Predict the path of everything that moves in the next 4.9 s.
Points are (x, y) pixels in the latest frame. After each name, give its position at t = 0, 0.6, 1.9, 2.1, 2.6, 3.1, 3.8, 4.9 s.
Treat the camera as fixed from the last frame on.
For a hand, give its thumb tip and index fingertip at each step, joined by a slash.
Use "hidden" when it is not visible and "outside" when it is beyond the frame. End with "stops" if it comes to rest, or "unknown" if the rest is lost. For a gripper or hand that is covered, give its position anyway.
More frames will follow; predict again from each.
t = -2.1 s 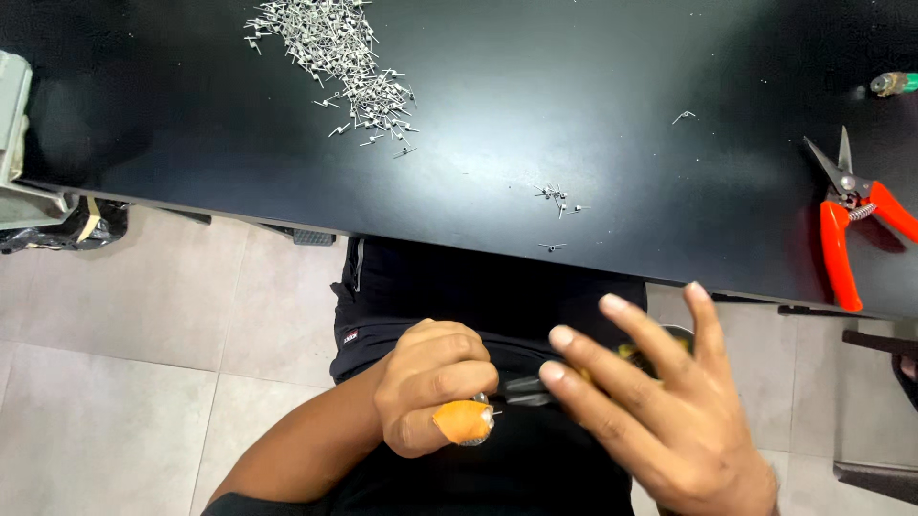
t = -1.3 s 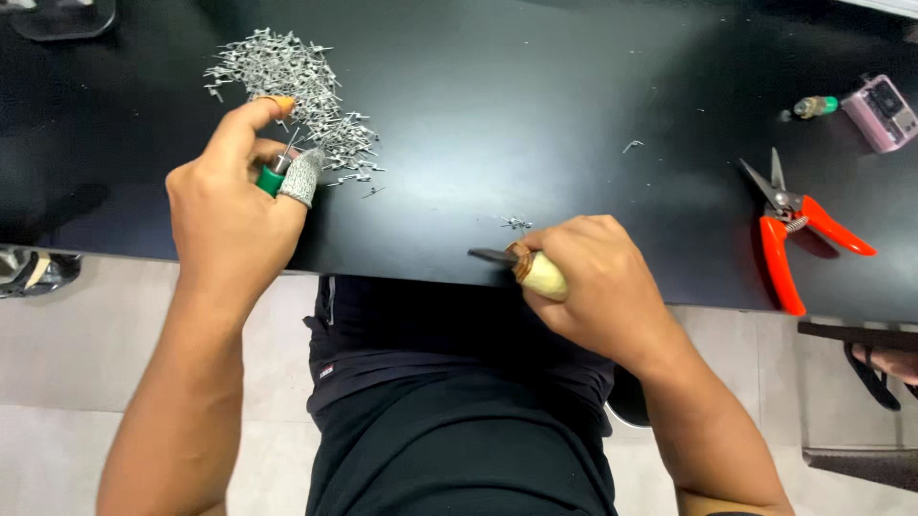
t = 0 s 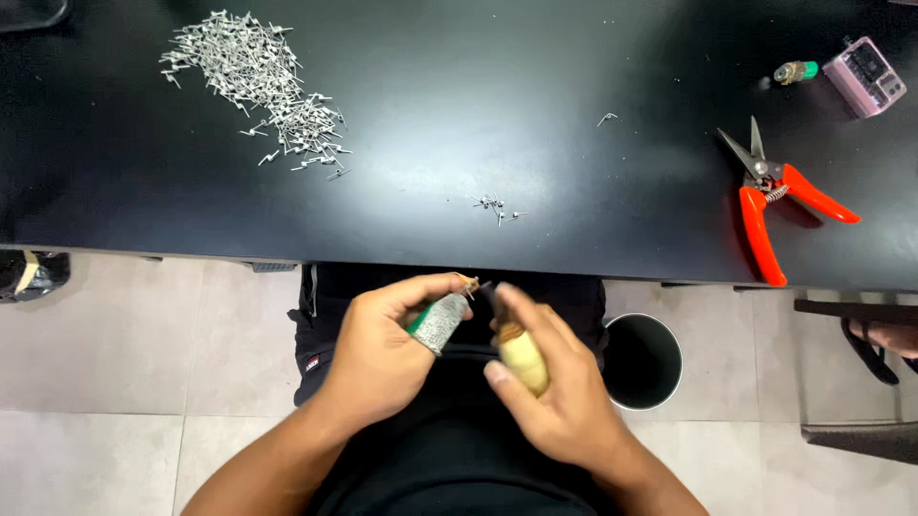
knife with yellow taped handle: (516, 344) (507, 354) (505, 354) (506, 360) (505, 368) (563, 218) (609, 277) (502, 346)
green-handled pin tool: (419, 322) (419, 321) (413, 318) (412, 316) (414, 316) (283, 203) hidden (417, 315)
small metal pin piece: (470, 290) (469, 291) (468, 292) (465, 293) (465, 295) (337, 166) hidden hidden
left hand: (463, 314)/(473, 285) (463, 319)/(474, 283) (438, 323)/(469, 287) (446, 317)/(464, 284) (446, 315)/(463, 286) (329, 185)/(332, 153) (481, 329)/(490, 314) (456, 314)/(469, 278)
right hand: (493, 366)/(500, 289) (486, 366)/(489, 307) (485, 370)/(488, 311) (486, 377)/(486, 317) (488, 388)/(481, 323) (538, 233)/(546, 205) (551, 299)/(576, 264) (480, 360)/(483, 302)

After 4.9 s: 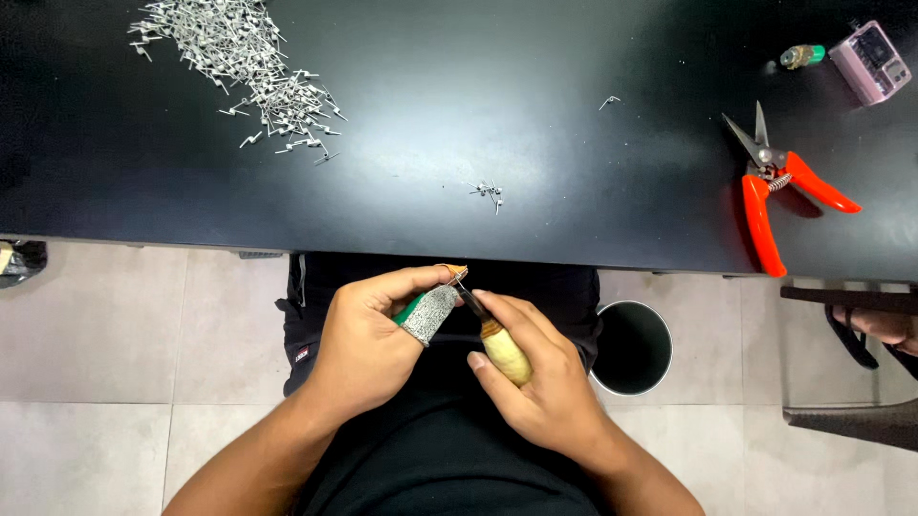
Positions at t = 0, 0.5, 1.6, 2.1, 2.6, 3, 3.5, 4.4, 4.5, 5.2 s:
knife with yellow taped handle: (498, 341) (501, 342) (499, 350) (578, 320) (508, 190) (593, 152) (579, 289) (505, 337) (505, 338) (505, 346)
green-handled pin tool: (409, 310) hidden (410, 310) (389, 294) (274, 198) (394, 297) (403, 301) (417, 306) stops
left hand: (450, 307)/(463, 271) (426, 281)/(449, 266) (431, 317)/(466, 284) (382, 310)/(446, 274) (325, 190)/(320, 134) (441, 288)/(456, 255) (473, 312)/(499, 305) (458, 303)/(469, 272) (463, 304)/(469, 265) (453, 302)/(465, 276)
right hand: (474, 355)/(478, 296) (483, 354)/(485, 293) (476, 367)/(479, 305) (545, 341)/(557, 276) (508, 203)/(500, 184) (532, 174)/(560, 147) (516, 306)/(541, 281) (483, 348)/(486, 290) (483, 349)/(486, 292) (485, 355)/(489, 299)

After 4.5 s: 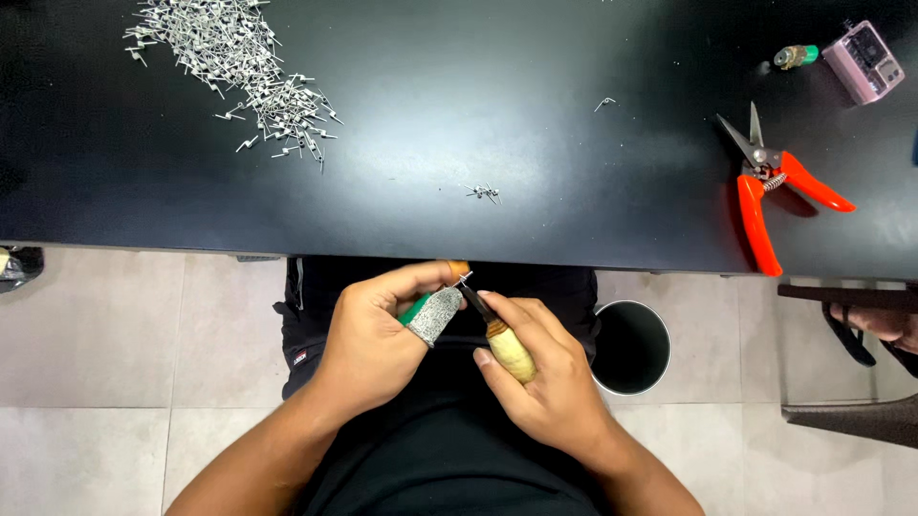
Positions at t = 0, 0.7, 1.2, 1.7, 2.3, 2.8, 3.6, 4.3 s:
knife with yellow taped handle: (502, 340) (502, 348) (501, 343) (500, 346) (602, 277) (504, 183) (579, 306) (499, 339)
green-handled pin tool: (415, 310) (408, 307) (403, 305) (411, 309) (397, 291) (260, 194) (342, 255) (409, 304)
left hand: (460, 307)/(466, 268) (450, 305)/(462, 279) (445, 306)/(469, 275) (422, 317)/(465, 277) (390, 309)/(456, 274) (286, 187)/(301, 129) (466, 329)/(498, 319) (450, 298)/(460, 263)
right hand: (481, 351)/(483, 295) (483, 357)/(486, 302) (480, 353)/(483, 297) (479, 360)/(482, 301) (560, 289)/(587, 230) (502, 193)/(496, 176) (518, 318)/(543, 296) (477, 352)/(480, 294)

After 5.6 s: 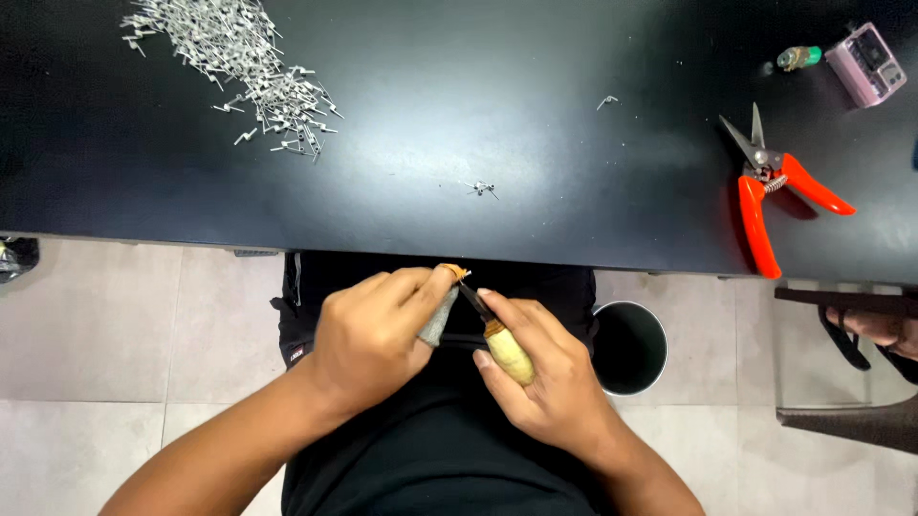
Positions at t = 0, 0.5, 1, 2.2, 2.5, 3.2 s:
knife with yellow taped handle: (501, 341) (500, 348) (500, 356) (584, 284) (564, 308) (505, 342)
green-handled pin tool: hidden (404, 302) (403, 304) (437, 334) (455, 341) (416, 308)
left hand: (410, 299)/(452, 272) (419, 309)/(456, 270) (425, 305)/(456, 271) (468, 333)/(481, 302) (484, 342)/(498, 310) (463, 304)/(472, 271)
right hand: (480, 353)/(485, 294) (480, 364)/(482, 302) (482, 376)/(477, 312) (525, 309)/(544, 274) (505, 322)/(523, 299) (482, 354)/(486, 295)

